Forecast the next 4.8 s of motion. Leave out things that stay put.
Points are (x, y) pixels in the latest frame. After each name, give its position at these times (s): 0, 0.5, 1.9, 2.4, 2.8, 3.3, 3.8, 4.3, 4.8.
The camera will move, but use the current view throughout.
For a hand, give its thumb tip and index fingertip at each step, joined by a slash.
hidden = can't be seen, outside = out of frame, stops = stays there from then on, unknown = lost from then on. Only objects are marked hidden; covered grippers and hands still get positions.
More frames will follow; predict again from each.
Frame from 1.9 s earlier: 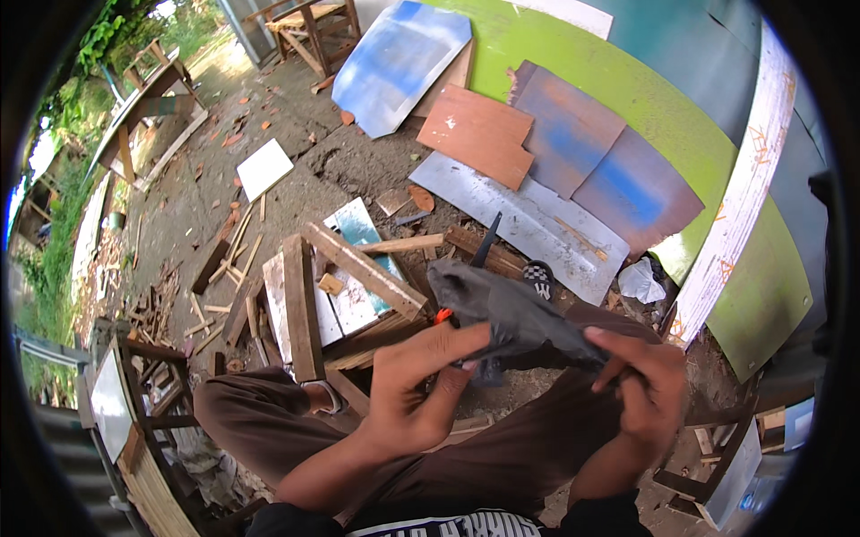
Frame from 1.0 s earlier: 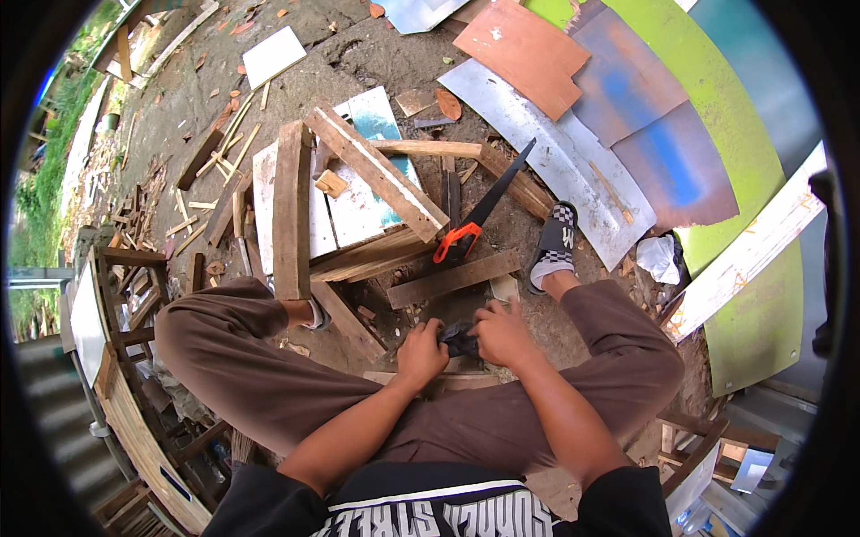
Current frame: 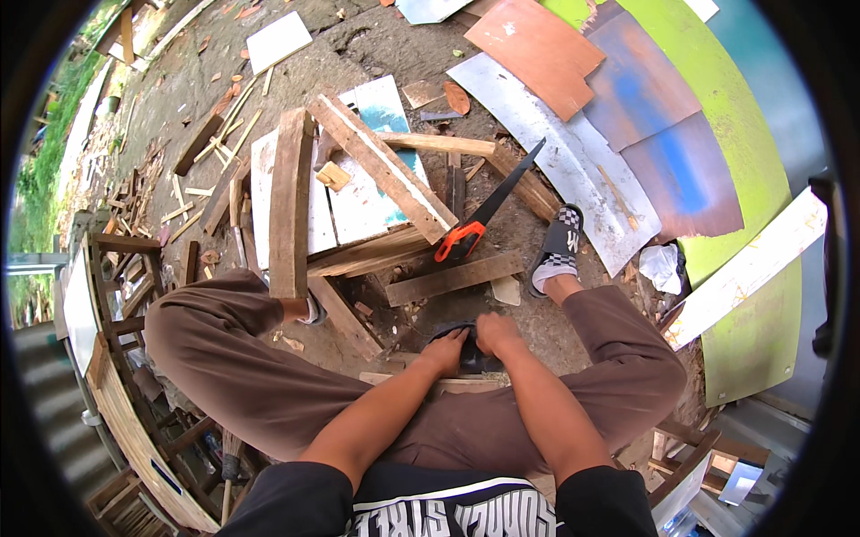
thick brown wooden beam: (290, 203) (290, 203) (290, 203) (290, 203) (290, 203) (290, 203) (290, 203) (314, 205) (271, 153)
wooden plank with white stripe: (383, 166) (383, 166) (383, 166) (383, 166) (383, 166) (383, 166) (383, 166) (374, 155) (355, 143)
small metal nail: hidden hidden hidden hidden hidden (482, 307) (527, 141) hidden hidden
left hand: (457, 358)/(462, 339) (455, 374)/(471, 358) (473, 347)/(471, 337) (469, 347)/(469, 348) (466, 347)/(467, 350) (468, 314)/(458, 314) (296, 157)/(287, 147) (319, 161)/(282, 137) (277, 135)/(251, 92)
right hand: (483, 335)/(481, 332) (485, 342)/(483, 340) (479, 332)/(481, 333) (471, 335)/(480, 341) (472, 329)/(470, 334) (487, 306)/(482, 305) (510, 154)/(502, 154) (375, 151)/(401, 133) (353, 155)/(383, 126)

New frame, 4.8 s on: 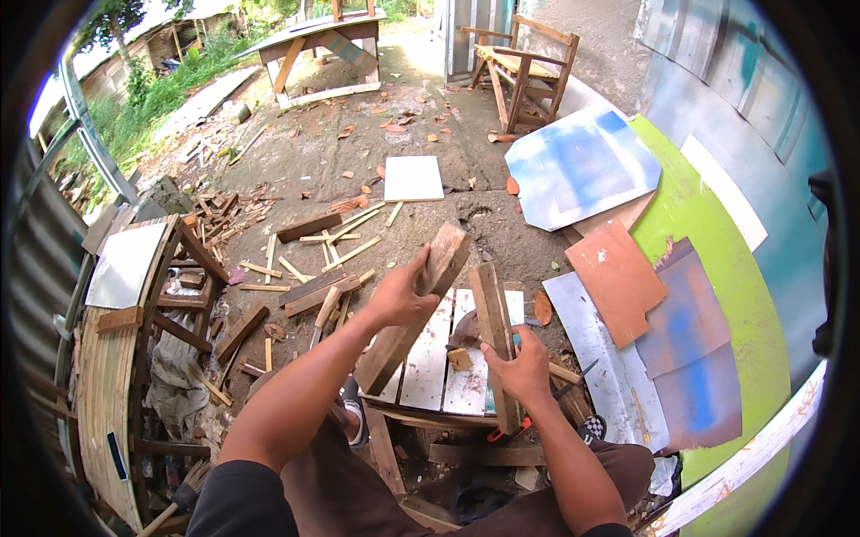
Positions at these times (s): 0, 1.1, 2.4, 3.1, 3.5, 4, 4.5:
thick brown wooden beam: (413, 309) (400, 288) (399, 292) stops
wooden plank with white stripe: (496, 346) (511, 356) (518, 360) (525, 366) stops
small metal nail: hidden hidden hidden (641, 324) (566, 323) (556, 327) (561, 282)
left hand: (434, 304)/(422, 250) (467, 342)/(504, 276) (479, 349)/(517, 282) (478, 352)/(514, 284) (484, 350)/(522, 281) (486, 345)/(516, 285) (485, 348)/(524, 283)
right hand: (486, 351)/(510, 336) (503, 376)/(518, 337) (511, 376)/(521, 340) (637, 327)/(618, 322) (561, 330)/(562, 322) (562, 330)/(568, 324) (562, 294)/(566, 279)

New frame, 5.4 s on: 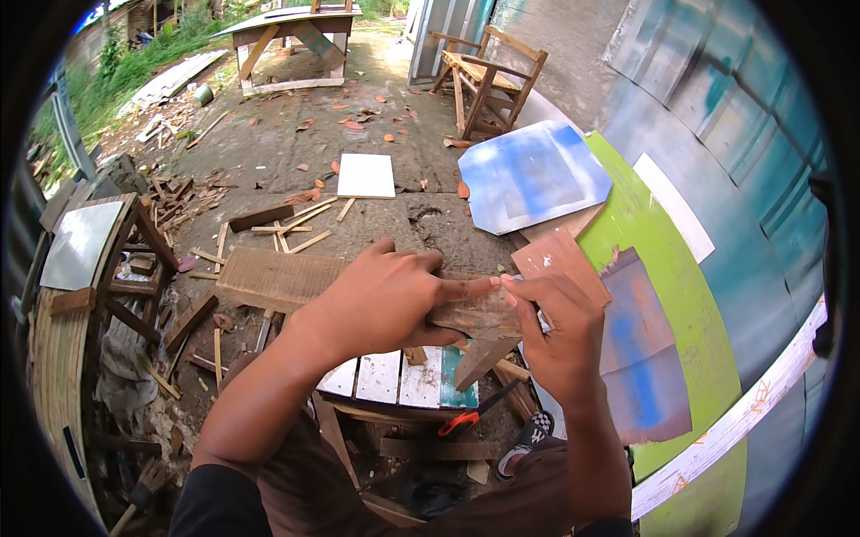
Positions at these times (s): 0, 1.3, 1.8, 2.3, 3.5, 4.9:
thick brown wooden beam: (365, 293) (382, 335) (366, 366) (367, 367) (379, 366) (397, 366)
small metal nail: (505, 282) (535, 303) (528, 324) (541, 334) (534, 334) hidden
left hand: (453, 344)/(493, 282) (476, 370)/(510, 302) (467, 401)/(496, 327) (514, 382)/(523, 327) (525, 353)/(526, 329) (520, 346)/(524, 331)
right hand: (518, 294)/(515, 281) (543, 310)/(548, 299) (534, 335)/(541, 322) (544, 341)/(552, 330) (544, 332)/(551, 326) (546, 302)/(547, 295)

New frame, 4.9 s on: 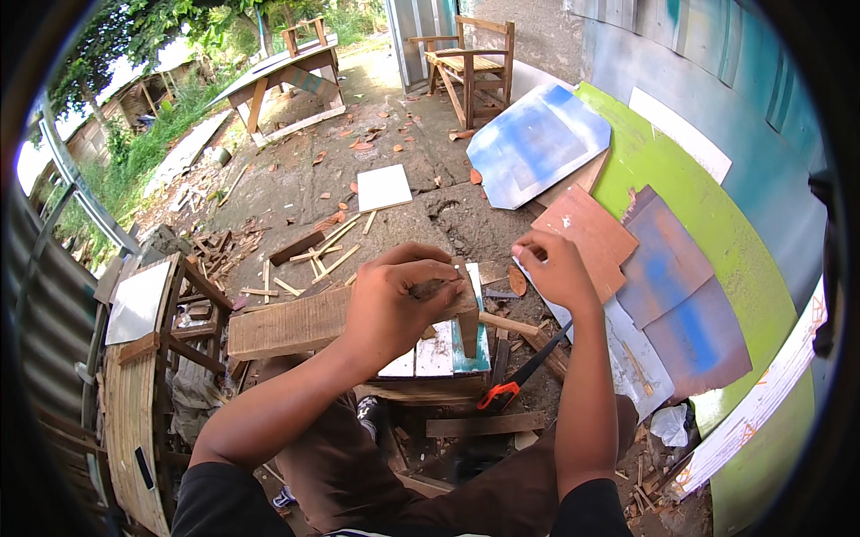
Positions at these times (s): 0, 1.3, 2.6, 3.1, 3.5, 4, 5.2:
thick brown wooden beam: (344, 315) (345, 315) (348, 317) (382, 360) (412, 396) (412, 396) (401, 403)
claw hammer with wooden handle: (497, 321) (627, 174) (523, 249) (547, 296) (526, 322) (531, 309) (545, 358)
left hand: (455, 289)/(452, 274) (462, 291)/(463, 277) (468, 294)/(472, 282) (482, 314)/(484, 305) (491, 324)/(488, 315) (440, 382)/(425, 374) (393, 418)/(385, 413)
right hand: (513, 252)/(518, 246) (648, 204)/(661, 142) (582, 284)/(548, 226) (540, 283)/(551, 268) (519, 285)/(526, 287) (532, 276)/(541, 270) (550, 332)/(556, 323)

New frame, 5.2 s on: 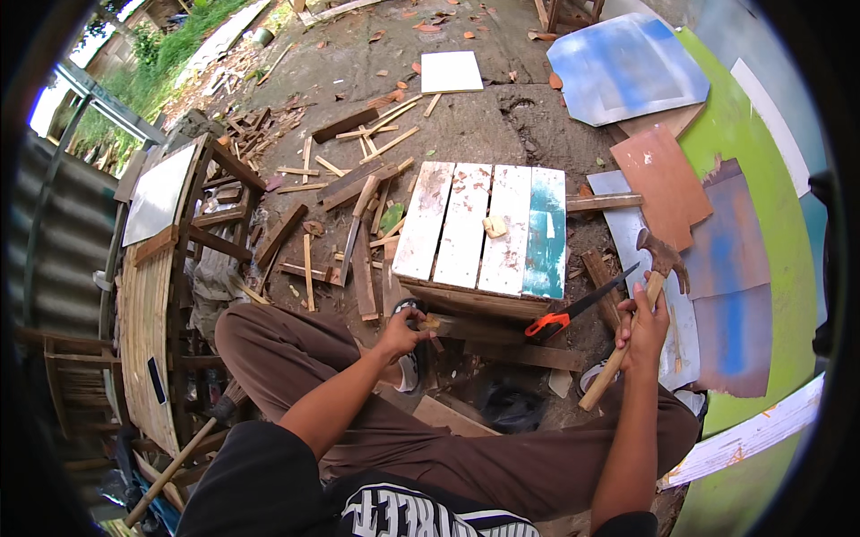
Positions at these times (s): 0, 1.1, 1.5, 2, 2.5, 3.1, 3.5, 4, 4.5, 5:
thick brown wooden beam: (464, 329) (546, 364) (465, 284) (425, 169) (365, 196) (441, 173) (658, 273) (522, 371) (543, 370) (554, 365)
wooden plank with white stripe: (602, 203) (602, 203) (602, 203) (602, 203) (603, 191) (655, 207) (664, 327) (552, 361) (548, 369) hidden
claw hammer with wooden handle: (637, 315) (568, 384) (577, 358) (581, 371) stops
left hand: (435, 331)/(425, 322) (504, 374)/(516, 347) (366, 232)/(375, 189) (446, 137)/(422, 104) (413, 120)/(412, 104) (475, 209)/(439, 114) (507, 328)/(547, 263) (508, 371)/(536, 331) (507, 366)/(534, 328) (517, 366)/(542, 328)
right hand: (640, 283)/(642, 273) (562, 365)/(567, 365) (581, 357)/(587, 360) (599, 247)/(597, 248) (577, 209)/(580, 223) (650, 242)/(653, 246) (591, 346)/(624, 322) (515, 358)/(534, 337) stops

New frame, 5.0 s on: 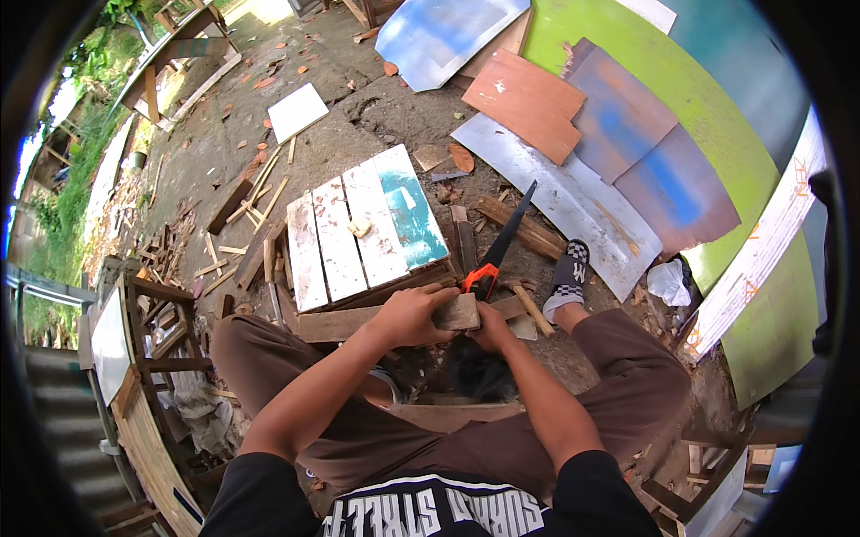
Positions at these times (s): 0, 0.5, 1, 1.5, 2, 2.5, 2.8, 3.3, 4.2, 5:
thick brown wooden beam: (387, 320) (393, 309) (395, 306) (398, 303) (395, 302) (399, 307) stops
left hand: (449, 337)/(454, 290) (457, 332)/(468, 288) (453, 327)/(465, 282) (450, 327)/(465, 281) (443, 326)/(456, 282) (449, 332)/(464, 288) stops
right hand: (465, 332)/(465, 302) (467, 330)/(465, 304) (468, 328)/(467, 301) (471, 325)/(474, 303) (473, 327)/(473, 304) (475, 328)/(473, 305) (474, 326)/(473, 301) (488, 331)/(488, 300) (492, 374)/(493, 369) (510, 379)/(507, 376)

